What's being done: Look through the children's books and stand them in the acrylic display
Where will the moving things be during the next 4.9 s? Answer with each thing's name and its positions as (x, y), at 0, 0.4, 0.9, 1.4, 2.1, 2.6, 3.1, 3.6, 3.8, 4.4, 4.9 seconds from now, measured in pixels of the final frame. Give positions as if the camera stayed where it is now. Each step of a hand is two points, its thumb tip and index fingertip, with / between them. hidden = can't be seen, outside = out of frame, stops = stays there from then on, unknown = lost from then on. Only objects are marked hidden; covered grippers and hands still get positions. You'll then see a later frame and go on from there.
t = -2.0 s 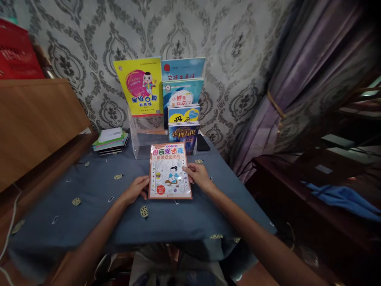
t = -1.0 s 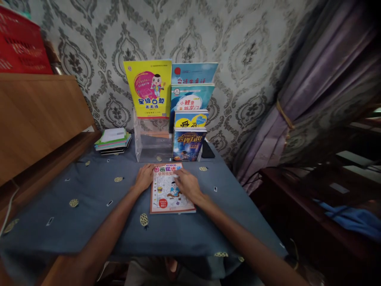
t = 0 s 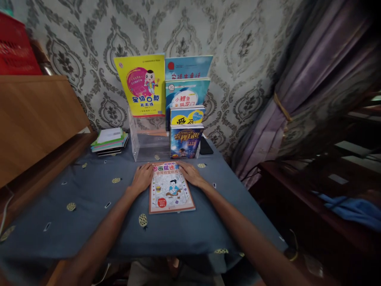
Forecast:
left hand: (152, 170)/(155, 167) (164, 169)/(168, 165) (179, 180)/(185, 175) (181, 189)/(188, 185) (185, 207)/(193, 197) (186, 209)/(195, 205) (186, 212)/(195, 210) (185, 212)/(194, 211) (184, 213)/(194, 211) (162, 222)/(172, 215) (143, 224)/(155, 217)
right hand: (179, 168)/(174, 162) (180, 164)/(177, 157) (180, 164)/(176, 158) (181, 164)/(176, 158) (181, 164)/(176, 159) (180, 164)/(176, 159) (181, 169)/(175, 163) (191, 190)/(180, 182) (196, 203)/(183, 192) (195, 216)/(184, 206) (169, 226)/(161, 214)

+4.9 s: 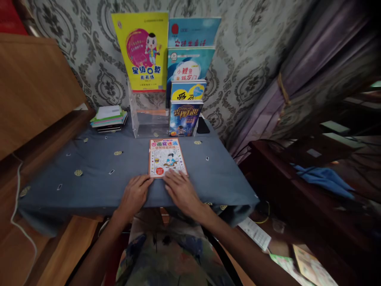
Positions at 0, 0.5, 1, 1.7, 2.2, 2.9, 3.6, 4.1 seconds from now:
left hand: (145, 185)/(155, 180) (145, 184)/(155, 180) (148, 183)/(158, 178) (155, 146)/(156, 144) (171, 145)/(174, 142) (178, 160)/(186, 156) (179, 180)/(191, 176) (157, 153)/(160, 147)
right hand: (167, 186)/(160, 178) (175, 190)/(169, 176) (187, 187)/(178, 176) (189, 186)/(179, 175) (189, 186)/(181, 178) (187, 187)/(180, 179) (195, 182)/(186, 182) (162, 168)/(157, 158)

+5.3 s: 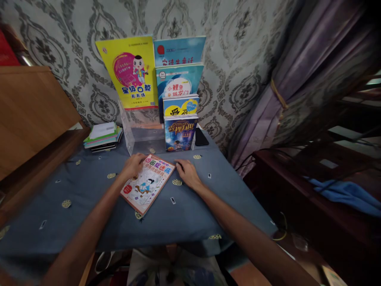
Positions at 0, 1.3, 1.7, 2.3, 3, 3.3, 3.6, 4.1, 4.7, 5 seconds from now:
white and orange children's picture book: (148, 183) (145, 180) (145, 184) (148, 177) (148, 175) (148, 175) (148, 175) (148, 175) (150, 177) (152, 175)
left hand: (147, 162)/(151, 160) (168, 176)/(165, 177) (139, 194)/(153, 183) (150, 201)/(156, 188) (151, 194)/(157, 189) (153, 197)/(157, 190) (148, 177)/(151, 170) (141, 166)/(141, 160) (138, 164)/(138, 159) (139, 162)/(140, 158)
right hand: (177, 164)/(172, 161) (175, 165)/(170, 162) (174, 168)/(169, 165) (165, 167)/(161, 161) (165, 176)/(160, 172) (163, 189)/(160, 178) (163, 194)/(161, 178) (156, 169)/(158, 160) (158, 169)/(159, 160) (164, 164)/(163, 154)

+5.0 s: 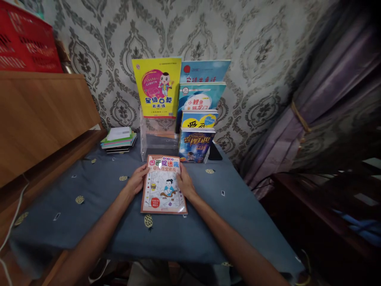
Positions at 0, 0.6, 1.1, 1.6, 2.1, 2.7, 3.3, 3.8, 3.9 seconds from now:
white and orange children's picture book: (164, 184) (166, 184) (166, 182) (166, 182) (166, 182) (168, 176) (168, 174) (168, 176) (165, 183)
left hand: (153, 169)/(153, 165) (152, 169)/(157, 167) (152, 169)/(157, 166) (155, 177)/(159, 172) (154, 177)/(157, 173) (156, 175)/(159, 167) (152, 175)/(151, 163) (156, 180)/(154, 166) (159, 186)/(157, 167)
right hand: (176, 173)/(176, 163) (176, 167)/(176, 169) (179, 165)/(179, 166) (180, 164)/(177, 166) (183, 168)/(182, 176) (189, 170)/(184, 171) (189, 174)/(182, 171) (189, 175)/(180, 170) (185, 177)/(176, 169)

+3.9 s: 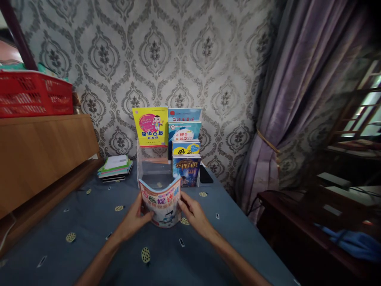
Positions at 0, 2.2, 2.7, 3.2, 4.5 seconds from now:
white and orange children's picture book: (161, 205) (151, 134) (152, 133) (151, 135) (153, 141)
left hand: (155, 210)/(153, 192) (143, 140)/(140, 131) (143, 138)/(139, 129) unknown
right hand: (178, 199)/(170, 192) (164, 137)/(163, 136) (162, 134)/(162, 134) (162, 135)/(162, 133) (160, 150)/(156, 140)

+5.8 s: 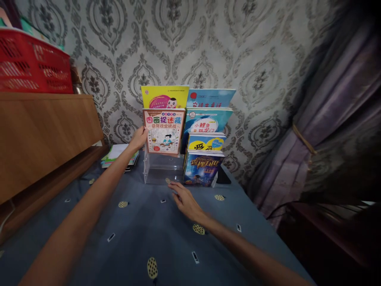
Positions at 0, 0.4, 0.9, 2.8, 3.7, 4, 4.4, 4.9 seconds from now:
white paper leaflet: (118, 150) (118, 150) (118, 150) (121, 197) (171, 216) stops
right hand: (174, 194)/(166, 186) (165, 204)/(157, 196) (166, 206)/(159, 200) (167, 201)/(161, 199) (182, 195)/(175, 190) (169, 212)/(163, 199) (184, 208)/(182, 197) (184, 208)/(181, 198)

